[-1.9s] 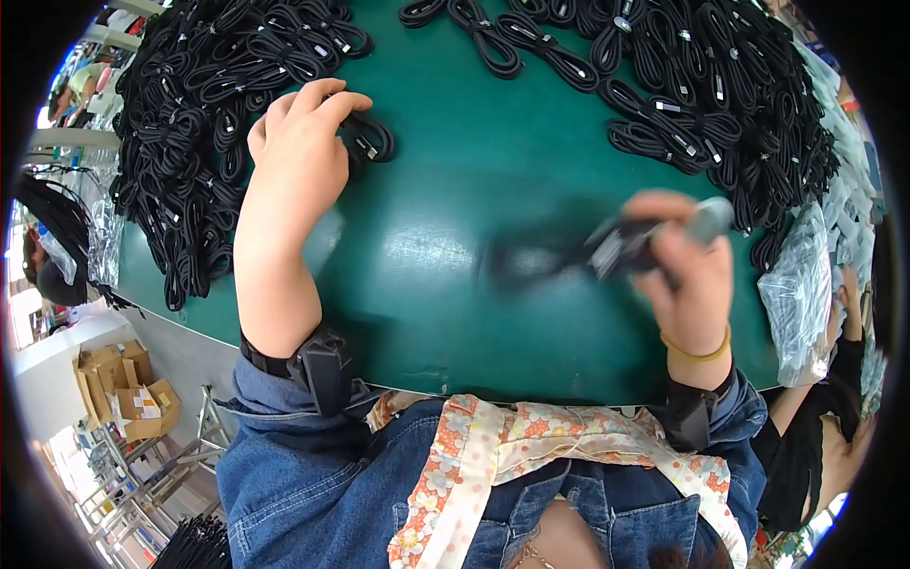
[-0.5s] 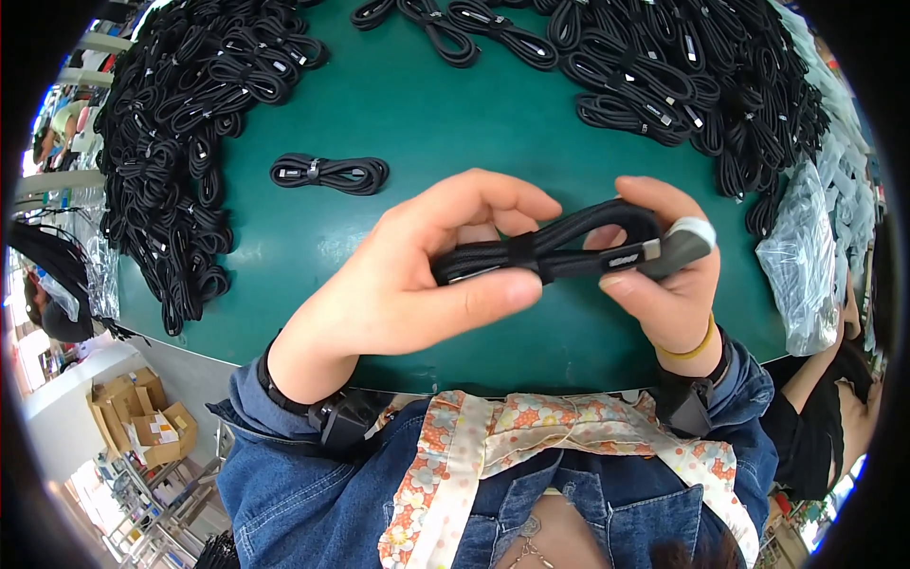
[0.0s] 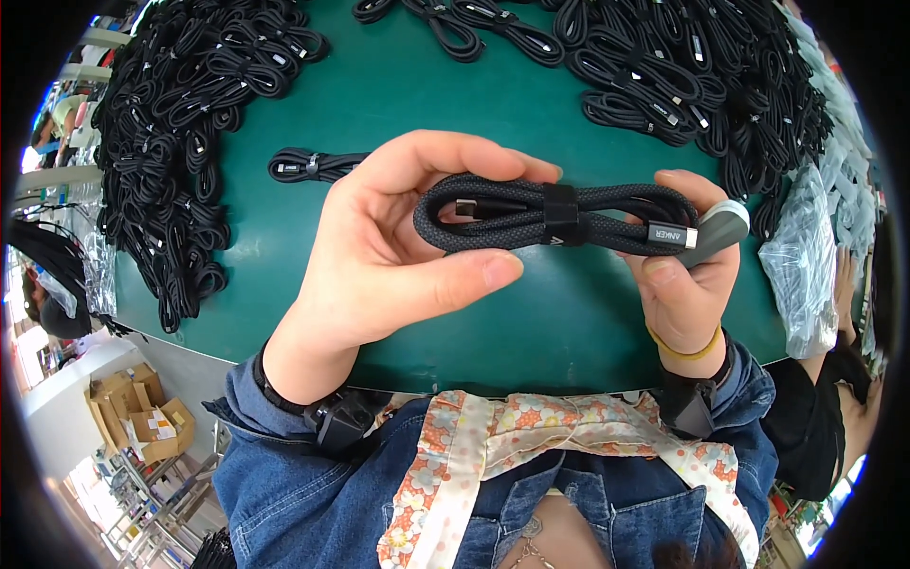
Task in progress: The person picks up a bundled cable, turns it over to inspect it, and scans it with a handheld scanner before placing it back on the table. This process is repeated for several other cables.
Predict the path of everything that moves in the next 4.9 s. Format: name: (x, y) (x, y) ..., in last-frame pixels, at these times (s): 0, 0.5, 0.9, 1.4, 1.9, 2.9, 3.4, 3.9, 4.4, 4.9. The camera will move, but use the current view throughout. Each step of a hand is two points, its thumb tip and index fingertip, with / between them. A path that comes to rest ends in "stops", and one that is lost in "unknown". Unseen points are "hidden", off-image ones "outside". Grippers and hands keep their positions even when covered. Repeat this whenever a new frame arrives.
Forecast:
small grey handheld scanner: (715, 233) (711, 231) (710, 231) (705, 225) (688, 201) (730, 178) (644, 208) (715, 242) (728, 261) (736, 286)
bundled black cable: (557, 215) (553, 210) (549, 211) (544, 213) (558, 195) (671, 72) (713, 36) hidden hidden hidden
bundled black cable: (316, 165) (316, 165) (316, 165) (316, 165) (316, 165) (335, 172) (478, 205) (544, 233) (550, 234) (557, 243)
left hand: (518, 269)/(507, 143) (516, 261)/(493, 133) (517, 283)/(490, 142) (522, 298)/(489, 127) (520, 260)/(487, 128) (313, 196)/(323, 148) (500, 248)/(490, 176) (524, 318)/(537, 147) (525, 326)/(535, 144) (528, 316)/(537, 141)
right hand: (641, 269)/(650, 175) (636, 268)/(648, 176) (637, 266)/(653, 175) (644, 267)/(642, 179) (687, 196)/(624, 226) (677, 199)/(643, 171) (629, 220)/(597, 172) (649, 293)/(648, 186) (659, 307)/(670, 193) (655, 321)/(690, 197)

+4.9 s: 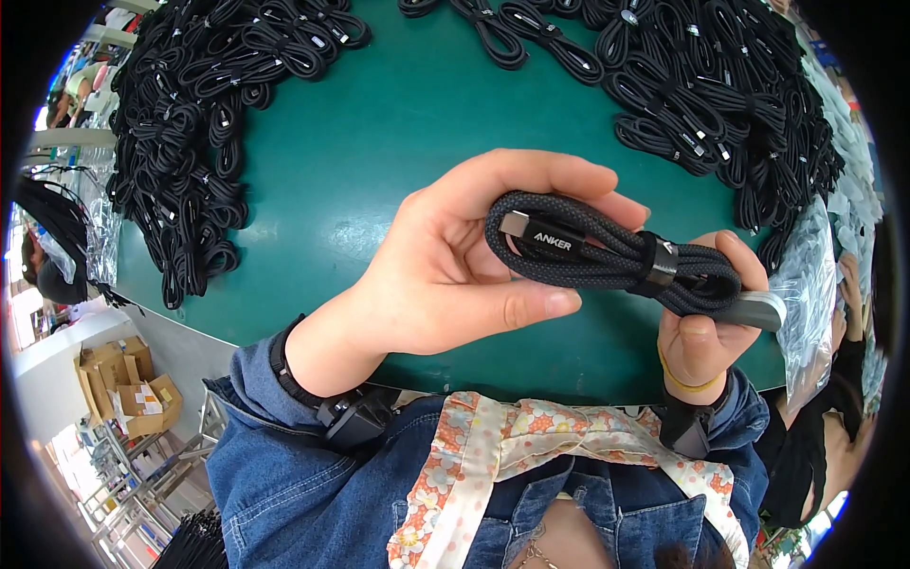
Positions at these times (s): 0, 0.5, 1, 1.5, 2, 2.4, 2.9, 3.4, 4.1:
small grey handheld scanner: (748, 310) (723, 310) (729, 306) (644, 251) (729, 162) (611, 155) (597, 145) (600, 182) (705, 288)
bundled black cable: (614, 256) (587, 240) (592, 239) (592, 246) hidden hidden hidden hidden hidden
bundled black cable: hidden hidden hidden hidden hidden hidden (329, 107) (423, 134) (601, 209)
left hand: (571, 321)/(593, 159) (549, 242)/(570, 170) (562, 276)/(572, 159) (505, 242)/(522, 158) (421, 112)/(424, 102) (256, 6)/outside (341, 81)/(315, 60) (389, 84)/(374, 55) (543, 251)/(527, 114)
right hand: (673, 337)/(712, 225) (636, 310)/(690, 231) (644, 316)/(683, 226) (603, 282)/(592, 252) (712, 159)/(693, 148) (609, 168)/(605, 170) (595, 163)/(590, 160) (586, 194)/(582, 163) (649, 289)/(682, 209)

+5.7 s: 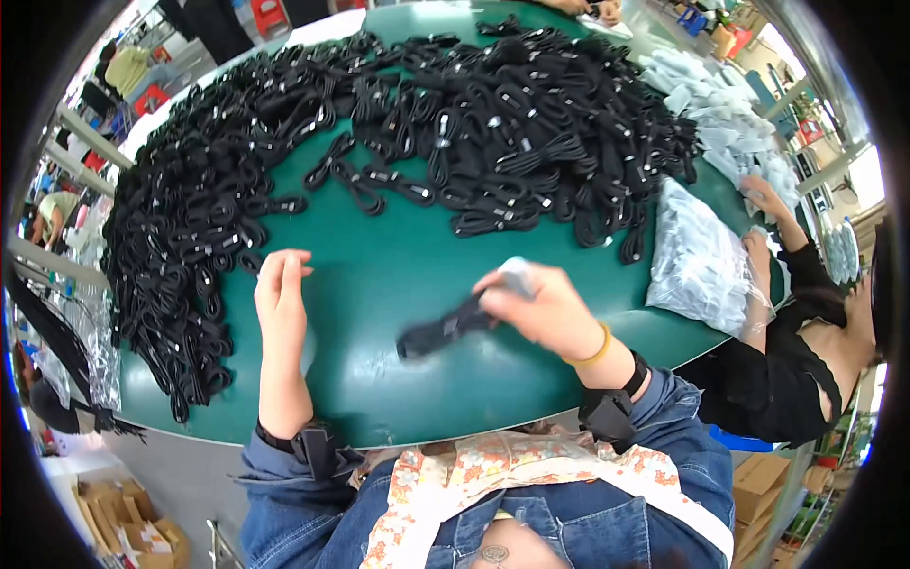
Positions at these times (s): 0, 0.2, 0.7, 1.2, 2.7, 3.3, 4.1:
small grey handheld scanner: (515, 279) (623, 244) (569, 339) (609, 328) (540, 301) (472, 333) (526, 248)
bundled black cable: (452, 326) (593, 113) hidden hidden hidden hidden hidden
bundled black cable: hidden hidden (258, 290) (367, 307) (379, 313) (396, 358) hidden
left hand: (295, 257)/(305, 256) (282, 254)/(260, 238) (270, 307)/(252, 289) (315, 354)/(331, 314) (390, 327)/(391, 326) (352, 268)/(350, 285) (238, 238)/(225, 203)
right hand: (502, 306)/(486, 285) (581, 256)/(570, 242) (555, 338)/(549, 338) (577, 338)/(570, 312) (514, 318)/(501, 282) (462, 353)/(457, 345) (514, 239)/(500, 217)

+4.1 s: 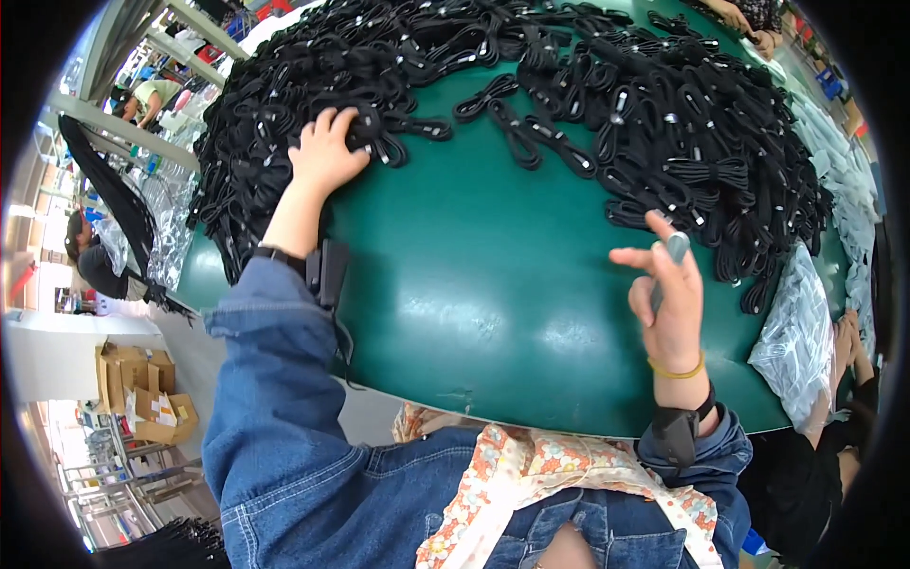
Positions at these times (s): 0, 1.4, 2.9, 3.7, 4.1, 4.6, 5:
small grey handheld scanner: (671, 260) (651, 321) (675, 297) (687, 269) (653, 300) (665, 301) (671, 293)
bundled black cable: (367, 131) (543, 284) (578, 306) hidden hidden hidden hidden
bundled black cable: hidden (394, 183) (394, 183) (404, 189) (543, 270) (552, 274) (562, 286)
left hand: (364, 154)/(358, 116) (544, 315)/(533, 252) (503, 248)/(526, 228) (398, 207)/(405, 171) (513, 310)/(519, 236) (530, 309)/(525, 241) (526, 272)/(526, 293)
right hand: (666, 247)/(654, 220) (594, 334)/(609, 272) (639, 304)/(626, 290) (685, 256)/(667, 224) (630, 319)/(625, 253) (637, 351)/(638, 264) (646, 322)/(628, 294)

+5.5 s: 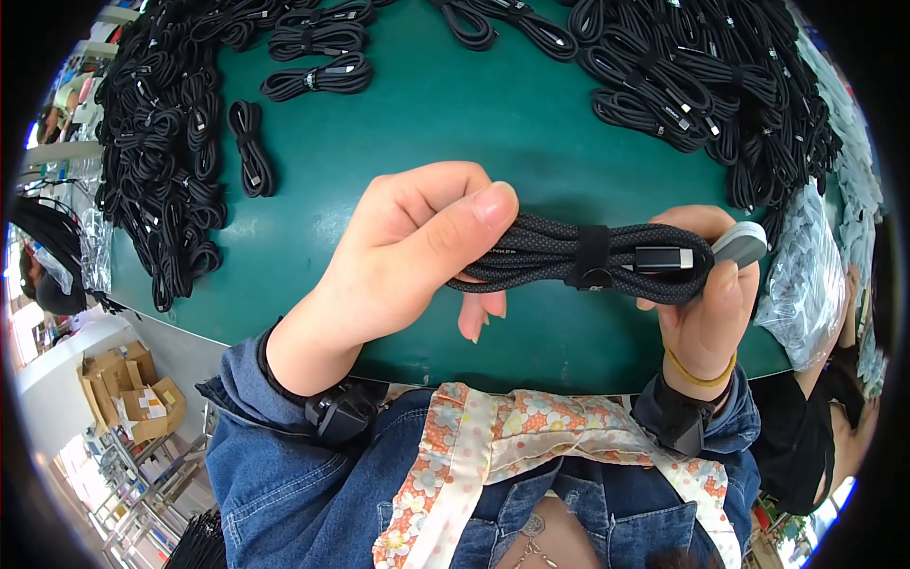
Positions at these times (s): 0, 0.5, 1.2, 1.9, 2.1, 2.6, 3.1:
small grey handheld scanner: (738, 246) (696, 248) (791, 227) (710, 293) (727, 298) (735, 262) (733, 228)
bundled black cable: (583, 257) (565, 249) hidden hidden hidden hidden hidden
bundled black cable: (316, 78) (316, 78) (305, 73) (503, 243) (548, 242) (575, 214) (566, 219)
left hand: (500, 198)/(497, 258) (520, 210)/(495, 249) (344, 99)/(333, 59) (512, 293)/(465, 154) (520, 311)/(480, 161) (514, 299)/(520, 159) (511, 284)/(521, 206)
right hand: (725, 272)/(653, 224) (650, 266)/(635, 213) (795, 206)/(737, 142) (650, 306)/(685, 185) (639, 318)/(688, 211) (686, 276)/(668, 232) (725, 227)/(666, 221)

